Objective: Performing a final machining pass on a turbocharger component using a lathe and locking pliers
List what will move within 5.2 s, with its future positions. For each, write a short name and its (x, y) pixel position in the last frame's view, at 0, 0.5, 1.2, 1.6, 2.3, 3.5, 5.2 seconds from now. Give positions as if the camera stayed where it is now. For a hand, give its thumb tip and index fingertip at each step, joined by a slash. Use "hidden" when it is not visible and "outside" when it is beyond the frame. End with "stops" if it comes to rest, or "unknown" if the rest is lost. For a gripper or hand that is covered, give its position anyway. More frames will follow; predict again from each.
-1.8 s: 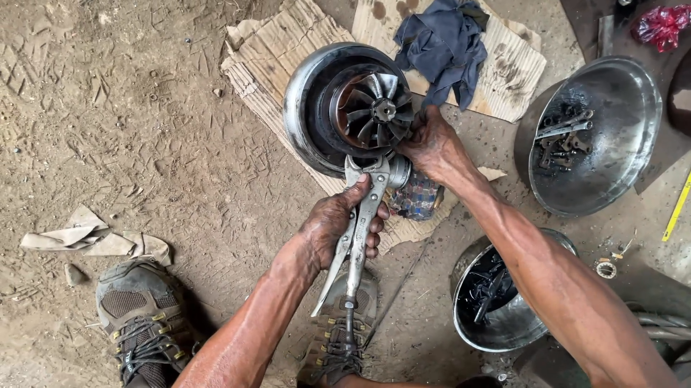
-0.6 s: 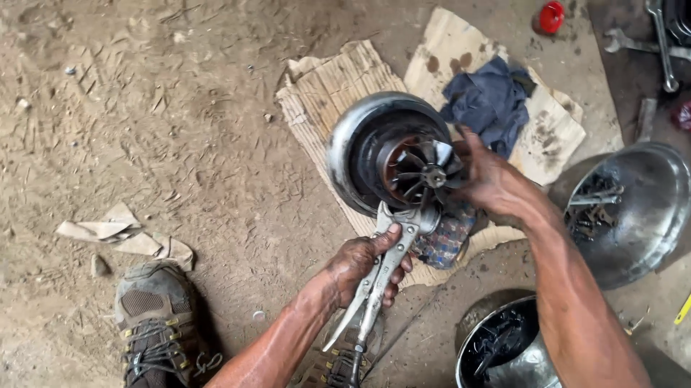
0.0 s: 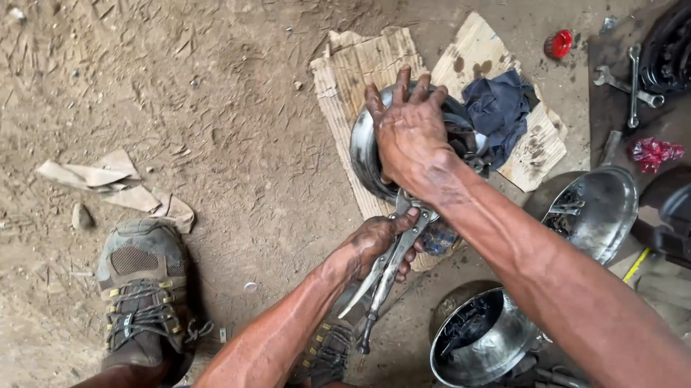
locking pliers: (395, 253) (390, 263) (400, 265) (402, 252) (406, 252) (410, 252) (390, 219)
left hand: (417, 208)/(418, 246) (413, 209)/(417, 249) (415, 216)/(410, 224) (419, 205)/(419, 225) (429, 208)/(424, 237) (437, 204)/(432, 238) (399, 200)/(397, 220)
right hand: (446, 162)/(447, 78) (392, 155)/(382, 99) (387, 165)/(363, 99) (397, 128)/(395, 70) (472, 91)/(446, 115) (451, 91)/(444, 123) unknown

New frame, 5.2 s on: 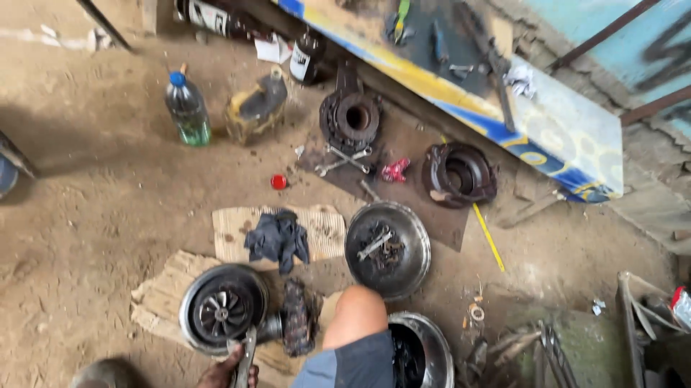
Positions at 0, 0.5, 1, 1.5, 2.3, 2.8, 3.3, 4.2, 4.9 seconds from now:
locking pliers: (245, 361) (245, 370) (244, 382) outside (136, 266) hidden hidden hidden hidden
metal ring clamp: (222, 308) (222, 308) (222, 308) (224, 305) (207, 324) (159, 318) hidden hidden hidden

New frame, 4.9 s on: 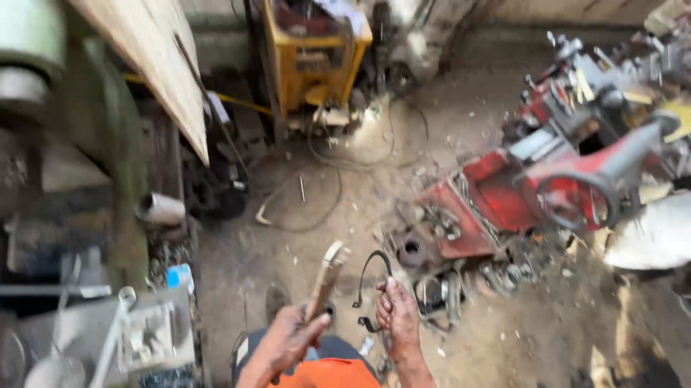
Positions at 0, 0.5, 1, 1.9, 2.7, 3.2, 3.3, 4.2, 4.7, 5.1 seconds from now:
locking pliers: (322, 289) (363, 110) outside (631, 50) (618, 49) (622, 46) (623, 46) (626, 48) (625, 51) (617, 58)
metal ring clamp: (376, 289) (440, 95) outside (683, 1) outside stops
lathe crank handwheel: hidden hidden (565, 45) (565, 45) (565, 43) (560, 41) (556, 43) (549, 48) (558, 40) (552, 48)
left hand: (327, 318)/(318, 326) (366, 127)/(362, 134) outside/(525, 6) (624, 43)/(611, 42) (616, 37)/(613, 43) (620, 35)/(618, 41) (620, 35)/(617, 40) (624, 35)/(619, 41) (623, 40)/(619, 45) (617, 46)/(608, 47)
right hand: (395, 280)/(382, 290) (461, 136)/(443, 140) (557, 59)/(550, 54) (585, 48)/(573, 49) (579, 28)/(566, 32) (568, 29)/(564, 26) (569, 28)/(563, 26) (556, 36)/(549, 33) (574, 26)/(563, 28) (564, 31)/(553, 35)

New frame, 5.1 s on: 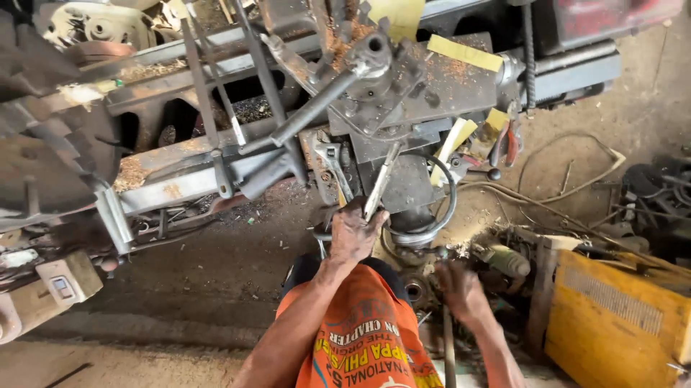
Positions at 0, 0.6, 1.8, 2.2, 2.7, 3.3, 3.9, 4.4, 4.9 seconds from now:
locking pliers: (379, 188) (382, 182) (382, 187) (381, 186) (382, 184) (372, 185) (345, 212) (346, 240) (350, 245)
left hand: (388, 208)/(373, 217) (386, 207)/(379, 202) (384, 206)/(376, 197) (383, 208)/(374, 199) (384, 205)/(374, 196) (376, 210)/(372, 197) (359, 233)/(354, 236) (345, 269)/(349, 266) (355, 263)/(336, 265)
right hand: (428, 270)/(426, 270) (412, 275)/(409, 282) (394, 272)/(399, 288) (437, 258)/(437, 267) (413, 255)/(413, 265) (407, 262)/(413, 258) (399, 274)/(410, 270) (374, 291)/(381, 265) (344, 305)/(348, 279)

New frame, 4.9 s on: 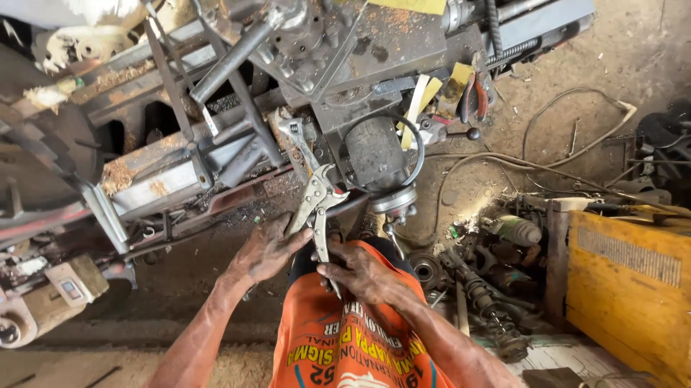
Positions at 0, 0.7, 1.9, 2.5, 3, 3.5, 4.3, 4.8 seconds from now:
locking pliers: (314, 213) (323, 196) (343, 203) (341, 204) stops
left hand: (318, 230)/(303, 236) (322, 206)/(305, 214) (314, 250)/(314, 252) (314, 265)/(293, 266) (312, 264)/(285, 272) (305, 262)/(286, 266) (306, 259)/(288, 290) (306, 259)/(291, 283)
right hand: (309, 270)/(320, 249) (316, 243)/(309, 239) (351, 215)/(323, 188) (347, 216)/(320, 186) (348, 218)/(320, 186) (347, 218)/(319, 186) (353, 218)/(320, 189) (354, 218)/(319, 190)

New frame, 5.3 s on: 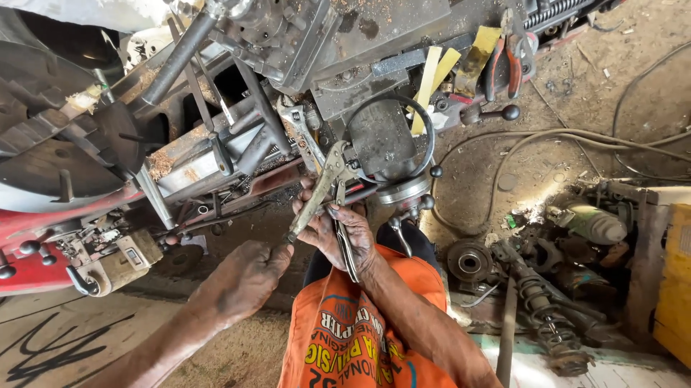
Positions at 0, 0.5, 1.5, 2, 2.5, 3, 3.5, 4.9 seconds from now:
locking pliers: (325, 192) (327, 192) (326, 194) (324, 191) (322, 195) (321, 192) (321, 191) (361, 195)
metal ring clamp: (389, 139) (389, 139) (389, 139) (389, 139) (389, 139) (389, 139) (389, 139) (455, 120)
left hand: (249, 264)/(272, 242) (286, 257)/(286, 259) (305, 243)/(272, 282) (327, 213)/(325, 228) (320, 205)/(326, 220) (325, 206)/(329, 221) (326, 204)/(328, 220) (351, 233)/(344, 244)
right hand: (334, 209)/(305, 182) (337, 194)/(311, 189) (339, 173)/(320, 187) (328, 170)/(319, 192) (391, 237)/(426, 213) (418, 228)/(420, 229) (379, 238)/(390, 241) (528, 123)/(499, 155)

